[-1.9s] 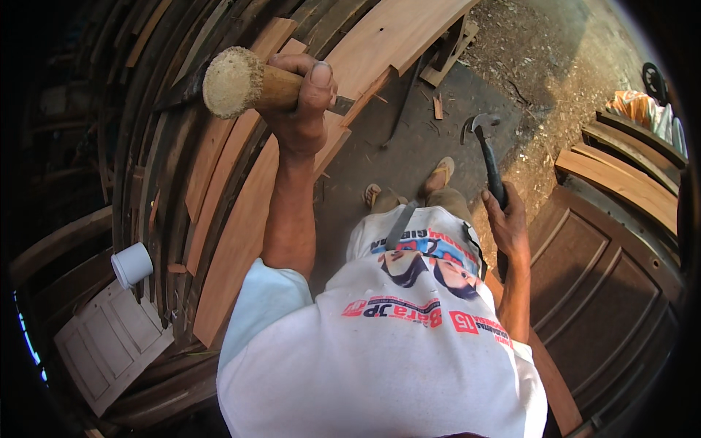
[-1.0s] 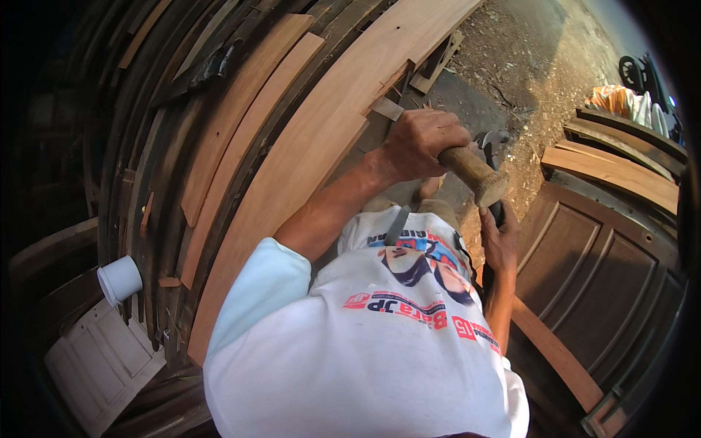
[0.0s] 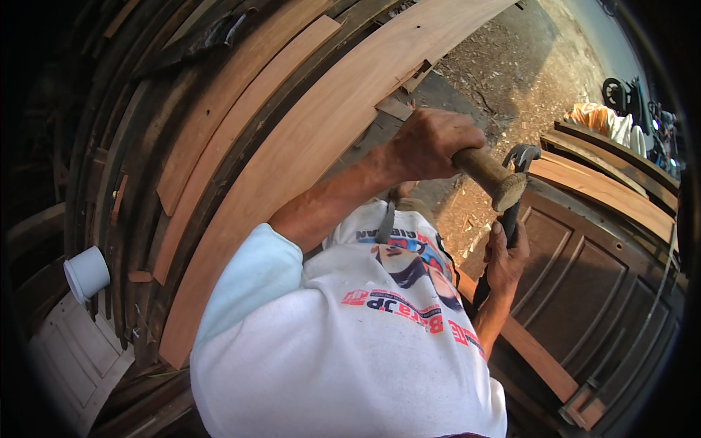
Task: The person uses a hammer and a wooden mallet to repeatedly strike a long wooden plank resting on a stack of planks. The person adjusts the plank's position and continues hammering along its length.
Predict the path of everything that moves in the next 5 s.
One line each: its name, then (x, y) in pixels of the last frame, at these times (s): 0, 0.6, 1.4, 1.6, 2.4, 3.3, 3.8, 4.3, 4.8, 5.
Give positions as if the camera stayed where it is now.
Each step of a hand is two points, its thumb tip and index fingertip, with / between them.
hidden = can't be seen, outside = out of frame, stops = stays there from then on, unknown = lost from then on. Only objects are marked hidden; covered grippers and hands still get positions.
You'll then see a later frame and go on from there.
wooden-handled chisel: (462, 157) (471, 146) (455, 95) (434, 71) (400, 22) (405, 30) (395, 30) (387, 29) (374, 24) (368, 25)
claw hammer with black handle: (512, 208) (544, 245) (600, 202) (560, 131) (488, 103) (486, 107) (482, 110) (473, 109) (485, 94) (472, 103)
left hand: (473, 157)/(474, 147) (476, 144)/(479, 133) (465, 106)/(458, 83) (459, 93)/(448, 68) (448, 78)/(433, 73) (449, 80)/(430, 79) (443, 77)/(426, 77) (437, 73)/(411, 79) (432, 69)/(411, 71) (424, 72)/(405, 73)
right hand: (497, 223)/(498, 220) (515, 246)/(517, 241) (541, 206)/(552, 202) (529, 182)/(546, 173) (507, 159)/(529, 156) (508, 155)/(525, 149) (506, 159)/(525, 156) (493, 167)/(513, 158) (501, 151)/(519, 149) (502, 144)/(520, 140)

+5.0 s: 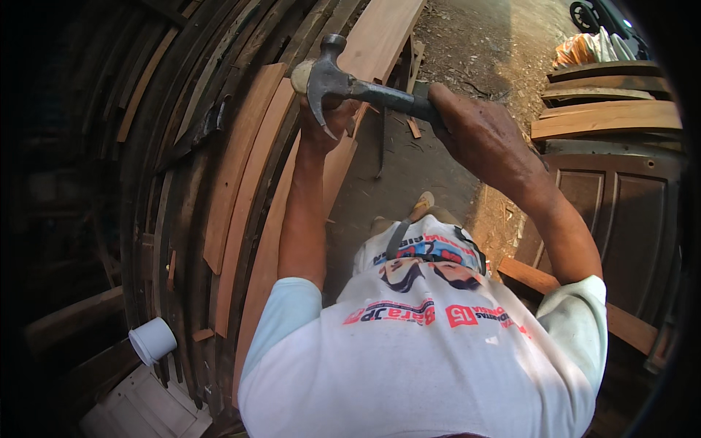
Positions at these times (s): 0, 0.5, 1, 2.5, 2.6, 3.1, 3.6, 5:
wooden-handled chisel: (302, 79) (351, 148) (316, 75) (345, 73) (349, 71) (316, 43) (314, 84) (319, 136)
claw hammer with black handle: (389, 99) (475, 132) (496, 199) (504, 109) (468, 85) (447, 38) (437, 66) (411, 121)
left hand: (361, 93)/(349, 101) (372, 117)/(361, 126) (358, 62)/(346, 69) (386, 76)/(371, 79) (387, 78)/(374, 77) (374, 67)/(359, 68) (355, 75)/(339, 78) (361, 119)/(348, 116)
right hand: (435, 116)/(446, 103) (477, 159)/(488, 160) (484, 216)/(489, 222) (474, 152)/(486, 146) (455, 138)/(471, 130) (443, 110)/(461, 97) (434, 122)/(453, 119) (431, 164)/(448, 149)

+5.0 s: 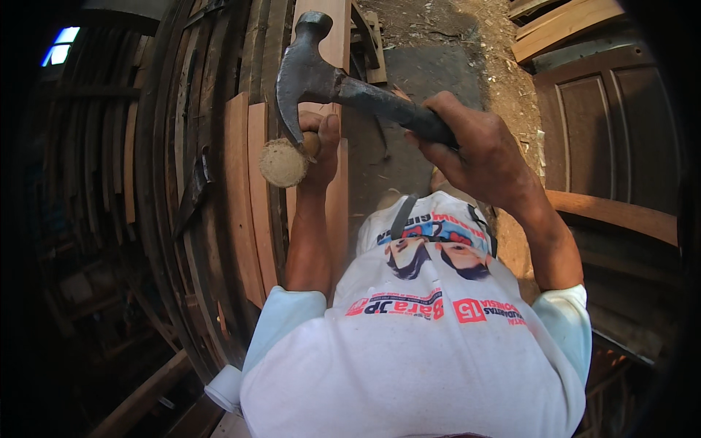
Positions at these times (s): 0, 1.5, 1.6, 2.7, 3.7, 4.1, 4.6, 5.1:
wooden-handled chisel: (298, 153) (299, 148) (296, 151) (257, 126) (285, 133) (329, 142) (405, 141) (402, 138)
claw hammer with black handle: (378, 103) (382, 120) (380, 122) (402, 120) (420, 120) (427, 115) (567, 151) (535, 141)
left hand: (332, 118)/(318, 120) (341, 111)/(329, 113) (341, 111)/(328, 111) (291, 103)/(284, 109) (310, 103)/(306, 110) (361, 110)/(347, 121) (423, 127)/(408, 128) (419, 121)/(401, 125)
right hand: (418, 139)/(429, 117) (428, 158)/(445, 137) (428, 162)/(446, 139) (435, 169)/(448, 151) (441, 155)/(456, 148) (443, 152)/(455, 142) (515, 161)/(521, 164) (493, 159)/(498, 164)

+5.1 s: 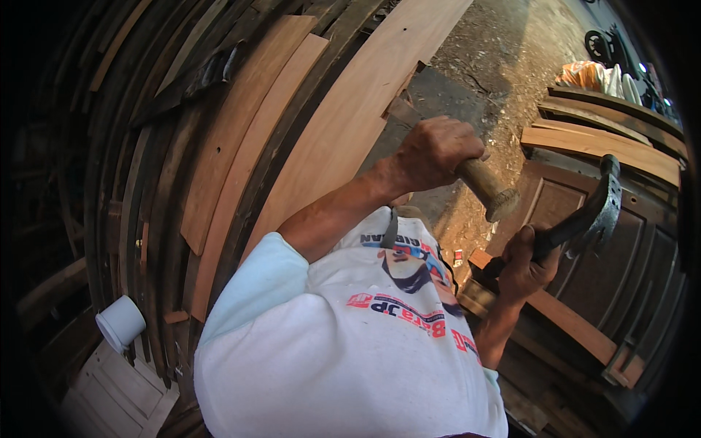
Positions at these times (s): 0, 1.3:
wooden-handled chisel: (462, 164) (470, 133)
claw hammer with black handle: (561, 232) (539, 218)
left hand: (484, 161)/(471, 155) (478, 133)/(473, 122)
right hand: (526, 227)/(524, 231) (507, 225)/(518, 231)

